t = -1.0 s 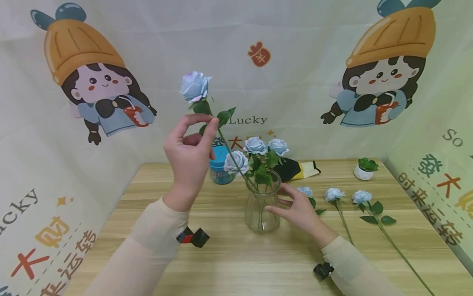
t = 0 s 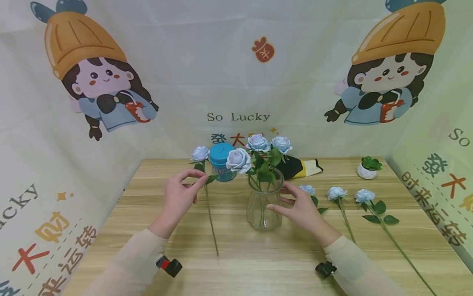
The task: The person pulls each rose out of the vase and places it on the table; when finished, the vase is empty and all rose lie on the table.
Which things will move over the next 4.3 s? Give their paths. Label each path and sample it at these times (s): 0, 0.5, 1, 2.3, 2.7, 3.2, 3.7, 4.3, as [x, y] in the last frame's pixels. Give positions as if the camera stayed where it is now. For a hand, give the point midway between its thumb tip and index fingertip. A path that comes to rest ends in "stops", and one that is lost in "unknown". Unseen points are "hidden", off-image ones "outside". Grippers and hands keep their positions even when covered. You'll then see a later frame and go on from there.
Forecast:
pale blue rose: [200, 155] [218, 180] [222, 190] [227, 190] stops
pale blue rose: [239, 160] [239, 160] [239, 160] [239, 160] [238, 160] [239, 160] [235, 155] [226, 140]
left hand: [203, 174] [215, 196] [218, 203] [235, 179] [239, 172] [241, 171] [238, 168] [231, 156]

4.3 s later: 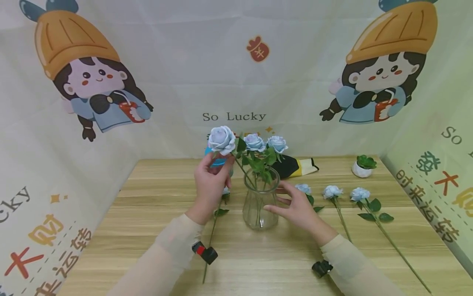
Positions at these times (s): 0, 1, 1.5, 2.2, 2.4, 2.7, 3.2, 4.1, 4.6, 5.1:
pale blue rose: [222, 140] [165, 105] [171, 114] [181, 164] [181, 174] [183, 183] [188, 188] stops
left hand: [227, 156] [185, 129] [176, 142] [176, 179] [176, 189] [178, 197] [183, 200] [188, 192] [211, 179] [237, 164]

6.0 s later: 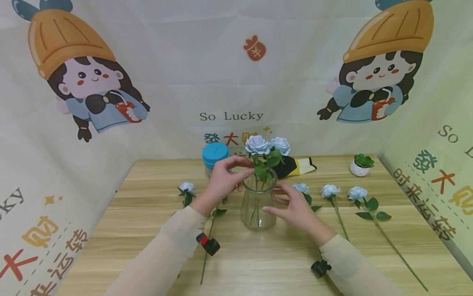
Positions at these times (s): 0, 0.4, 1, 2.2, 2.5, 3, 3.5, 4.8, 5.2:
pale blue rose: [257, 146] [255, 146] [256, 146] [249, 135] [247, 128] [218, 91] [189, 79] [154, 167] [161, 183]
left hand: [246, 165] [247, 168] [249, 167] [244, 161] [241, 154] [222, 126] [194, 117] [155, 185] [160, 197]

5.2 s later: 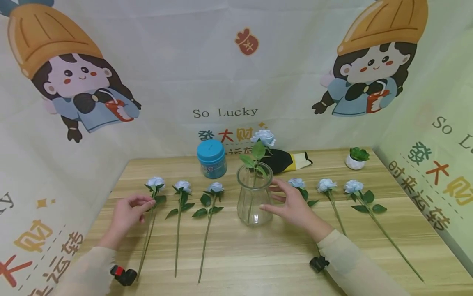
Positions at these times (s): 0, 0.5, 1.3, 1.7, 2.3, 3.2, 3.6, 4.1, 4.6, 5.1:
left hand: [155, 197] [157, 201] [160, 187] [189, 172] [230, 159] [253, 162] stops

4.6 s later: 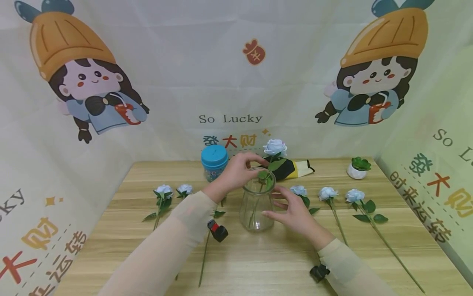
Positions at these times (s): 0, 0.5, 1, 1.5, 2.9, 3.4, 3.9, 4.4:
pale blue rose: [275, 148] [268, 147] [262, 142] [244, 122] [162, 104] [143, 140] [132, 170] [136, 191]
left hand: [260, 166] [257, 167] [252, 164] [240, 146] [167, 135] [144, 161] [133, 187] [134, 204]

